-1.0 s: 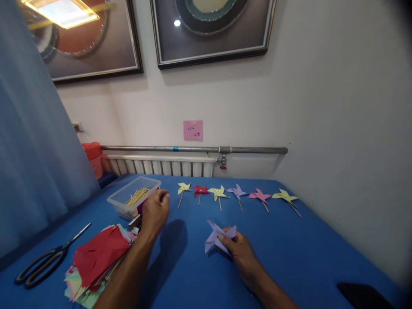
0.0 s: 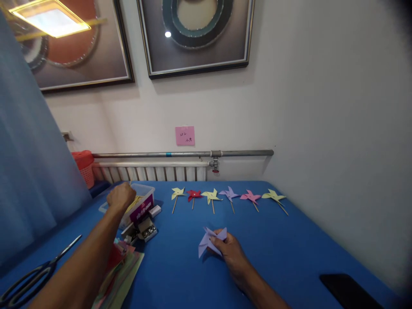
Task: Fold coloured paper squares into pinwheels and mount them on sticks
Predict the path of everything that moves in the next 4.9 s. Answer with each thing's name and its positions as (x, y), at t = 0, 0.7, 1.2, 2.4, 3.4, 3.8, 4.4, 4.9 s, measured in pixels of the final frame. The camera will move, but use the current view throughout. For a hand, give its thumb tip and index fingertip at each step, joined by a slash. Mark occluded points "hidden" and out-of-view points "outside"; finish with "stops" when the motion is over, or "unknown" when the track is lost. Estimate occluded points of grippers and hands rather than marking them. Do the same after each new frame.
purple paper pinwheel: (211, 241) (215, 233) (218, 232) stops
wooden stick: (131, 182) (203, 227) (205, 240) hidden hidden hidden hidden hidden
left hand: (134, 188)/(133, 189) (198, 233)/(199, 240) (207, 241)/(204, 248) (207, 240)/(203, 249) (203, 241)/(202, 249) stops
right hand: (210, 235)/(211, 236) (213, 231)/(216, 231) (215, 229)/(219, 228) stops

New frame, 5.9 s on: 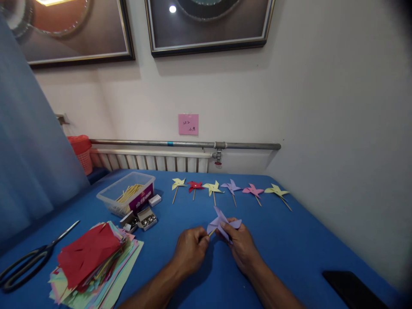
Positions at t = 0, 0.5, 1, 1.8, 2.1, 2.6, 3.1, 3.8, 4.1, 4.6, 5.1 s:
purple paper pinwheel: (222, 222) (220, 226) (198, 203) (253, 182) (281, 183) (271, 188) stops
wooden stick: (210, 234) (212, 239) (197, 232) (260, 204) (290, 203) (280, 205) stops
left hand: (207, 236)/(207, 245) (209, 244)/(208, 250) (203, 221)/(196, 227) (209, 231)/(204, 237) (208, 234)/(205, 241) (209, 236)/(207, 243) (209, 238)/(207, 245) (196, 238)/(198, 241) (173, 217)/(174, 220) (130, 189)/(131, 191) (90, 264)/(91, 254)
right hand: (220, 220)/(224, 223) (217, 222)/(222, 224) (201, 243)/(203, 251) (263, 211)/(261, 217) (295, 210)/(294, 214) (287, 211)/(285, 215) (265, 210)/(265, 212) (195, 235)/(196, 248) (193, 237)/(199, 251) stops

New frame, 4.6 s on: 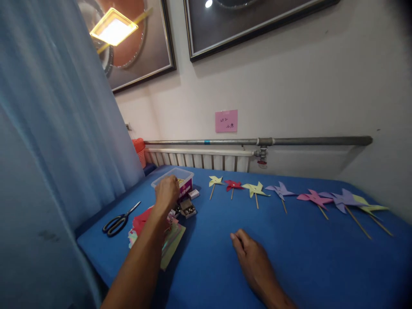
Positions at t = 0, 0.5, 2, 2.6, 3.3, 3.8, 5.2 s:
red pinwheel paper: (143, 221) (152, 223) (251, 223) (249, 229) (254, 233) (254, 233) (242, 234)
left hand: (175, 183)/(175, 185) (150, 235)/(150, 228) (236, 211)/(232, 219) (242, 221)/(235, 222) (238, 229)/(248, 235) (243, 229)/(250, 237) (241, 233)/(235, 230)
right hand: (231, 234)/(237, 249) (230, 234)/(237, 249) (255, 220)/(245, 218) (247, 226)/(243, 225) unknown

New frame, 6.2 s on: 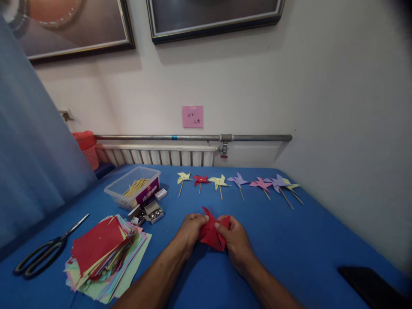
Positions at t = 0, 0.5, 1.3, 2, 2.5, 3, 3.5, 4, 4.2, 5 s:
red pinwheel paper: (214, 231) (212, 229) (214, 229) (208, 225) (208, 220) (208, 221) (211, 219) (212, 220) (212, 221) (216, 223)
right hand: (214, 221)/(218, 219) (216, 217)/(216, 218) (212, 222)/(211, 220) (211, 222)/(212, 213) (212, 222)/(215, 229) (212, 222)/(213, 222) (213, 220)/(216, 230) (215, 220)/(219, 228) (215, 220)/(219, 227) (215, 218)/(214, 219)

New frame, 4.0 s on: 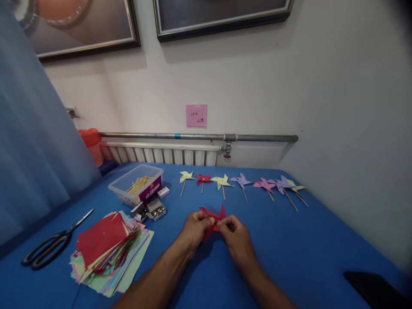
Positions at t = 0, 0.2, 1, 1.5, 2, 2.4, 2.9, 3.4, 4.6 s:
left hand: (220, 218)/(215, 221) (220, 221)/(211, 224) (216, 218)/(211, 222) (217, 220)/(211, 223) (215, 223)/(208, 223) (193, 214)/(194, 217) (156, 208)/(157, 210) (156, 202)/(156, 202) (207, 226)/(216, 229)
right hand: (218, 220)/(221, 227) (218, 219)/(222, 226) (217, 217)/(216, 219) (218, 218)/(216, 220) (215, 220)/(213, 220) (215, 218)/(215, 220) (215, 220)/(216, 220) (215, 220)/(216, 220) (214, 221)/(214, 223)

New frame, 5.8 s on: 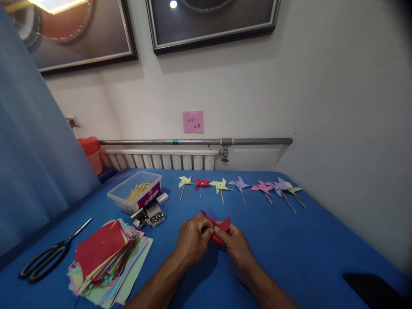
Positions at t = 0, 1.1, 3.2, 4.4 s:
red pinwheel paper: (219, 229) (217, 229) (217, 226) (226, 222)
left hand: (209, 229)/(214, 236) (208, 227)/(208, 232) (154, 181)/(157, 182) (205, 230)/(206, 235)
right hand: (213, 225)/(212, 225) (211, 226)/(213, 230) (216, 223)/(217, 222) (222, 218)/(226, 218)

